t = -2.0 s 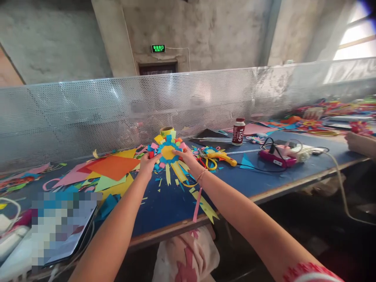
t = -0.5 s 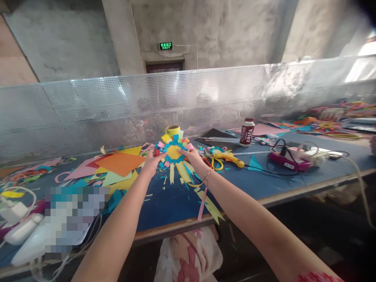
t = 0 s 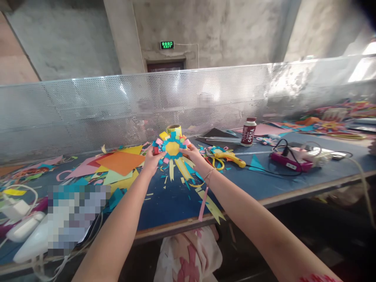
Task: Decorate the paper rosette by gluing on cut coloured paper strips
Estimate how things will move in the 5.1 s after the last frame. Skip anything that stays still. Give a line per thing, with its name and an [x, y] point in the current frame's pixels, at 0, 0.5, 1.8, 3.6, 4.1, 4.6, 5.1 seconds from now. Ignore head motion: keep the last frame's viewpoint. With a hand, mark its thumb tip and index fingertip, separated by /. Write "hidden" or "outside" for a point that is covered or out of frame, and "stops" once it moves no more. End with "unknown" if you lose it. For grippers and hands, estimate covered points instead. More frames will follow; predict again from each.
multicoloured paper rosette with yellow tails: [172, 148] [171, 149] [173, 152] [175, 167] stops
pink paper strip: [203, 204] [203, 204] [203, 204] [185, 141] [177, 144] stops
right hand: [178, 149]/[180, 146] [182, 146]/[184, 143] [177, 153]/[181, 149] [179, 145]/[180, 147] [182, 141]/[182, 143] [181, 143]/[181, 143] [179, 144]/[179, 144]

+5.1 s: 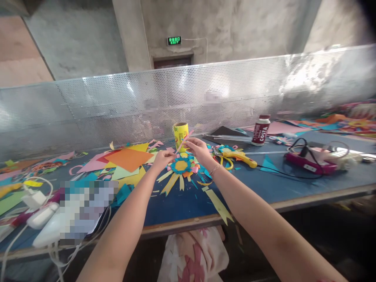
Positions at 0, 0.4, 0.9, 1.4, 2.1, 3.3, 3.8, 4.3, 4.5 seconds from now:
pink paper strip: [183, 143] [181, 144] [180, 148] [176, 146] [178, 148] [161, 137] [163, 138] [163, 139] [160, 140]
red-handled scissors: [215, 158] [215, 158] [215, 158] [215, 158] [215, 158] [215, 158] [206, 153] [198, 149] [199, 140]
small blue and pink paper flower: hidden hidden hidden hidden hidden hidden [209, 149] [194, 144] [196, 127]
left hand: [179, 155]/[176, 159] [180, 151]/[180, 154] [181, 154]/[178, 157] [177, 153]/[174, 154] [178, 154]/[177, 156] [174, 147]/[176, 151] [172, 149]/[173, 152] stops
right hand: [186, 142]/[186, 142] [179, 147]/[181, 151] [182, 150]/[180, 154] [186, 147]/[184, 148] [185, 149]/[182, 143] [180, 152]/[183, 152] unknown

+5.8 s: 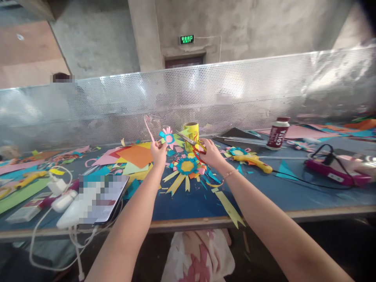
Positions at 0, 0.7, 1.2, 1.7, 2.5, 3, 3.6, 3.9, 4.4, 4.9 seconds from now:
pink paper strip: [150, 132] [169, 132] [166, 134] [167, 136] [170, 134] [175, 137] [182, 141] [180, 144] stops
red-handled scissors: [196, 147] [208, 147] [209, 146] [210, 145] [201, 153] [202, 154] [203, 155] [200, 153] [211, 156] [214, 171]
small blue and pink paper flower: [168, 138] [187, 148] [216, 148] stops
left hand: [166, 143]/[158, 145] [183, 150]/[175, 147] [177, 143]/[170, 148] [176, 144]/[178, 148] [173, 144]/[173, 149] unknown
right hand: [201, 154]/[198, 140] [195, 148]/[200, 140] unknown

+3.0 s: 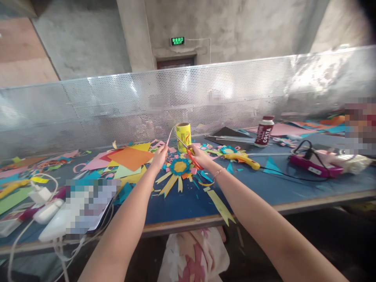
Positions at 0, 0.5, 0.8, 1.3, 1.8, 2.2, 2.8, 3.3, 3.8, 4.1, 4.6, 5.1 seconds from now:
pink paper strip: [167, 138] [173, 142] [171, 145] [169, 145] [170, 145] [174, 150] [174, 152] [173, 145] [179, 150] [180, 149] [179, 150] [172, 145]
red-handled scissors: [190, 154] [191, 156] [188, 153] [199, 157] [201, 171] stops
right hand: [183, 155]/[186, 150] [181, 156]/[182, 154] [183, 155]/[184, 154] [200, 153]/[203, 150] [204, 148]/[200, 147] [179, 159]/[178, 156] [181, 156]/[175, 157] [179, 158]/[177, 160] [183, 151]/[178, 152] [185, 150]/[181, 151] [182, 150]/[182, 151] [183, 149]/[184, 149]

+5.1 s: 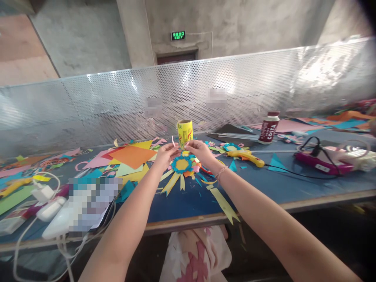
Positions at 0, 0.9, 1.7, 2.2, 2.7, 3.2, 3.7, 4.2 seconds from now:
pink paper strip: [174, 143] [181, 145] stops

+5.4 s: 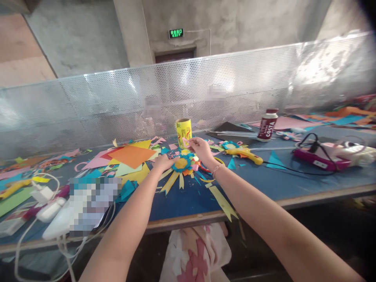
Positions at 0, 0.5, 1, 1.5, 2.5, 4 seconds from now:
multicoloured paper rosette with yellow tails: [181, 164] [184, 159] [185, 157] [187, 157] [187, 157] [185, 145]
pink paper strip: [186, 142] [196, 136] [197, 133] [197, 136] [195, 139] [197, 140]
left hand: [176, 152]/[170, 154] [181, 156]/[171, 148] [179, 151]/[176, 142] [182, 151]/[180, 143] [180, 150]/[179, 139] [176, 149]/[180, 150]
right hand: [187, 142]/[189, 142] [198, 137]/[195, 135] [202, 133]/[198, 133] [195, 137]/[195, 136] [193, 140]/[194, 138] [200, 147]/[198, 147]

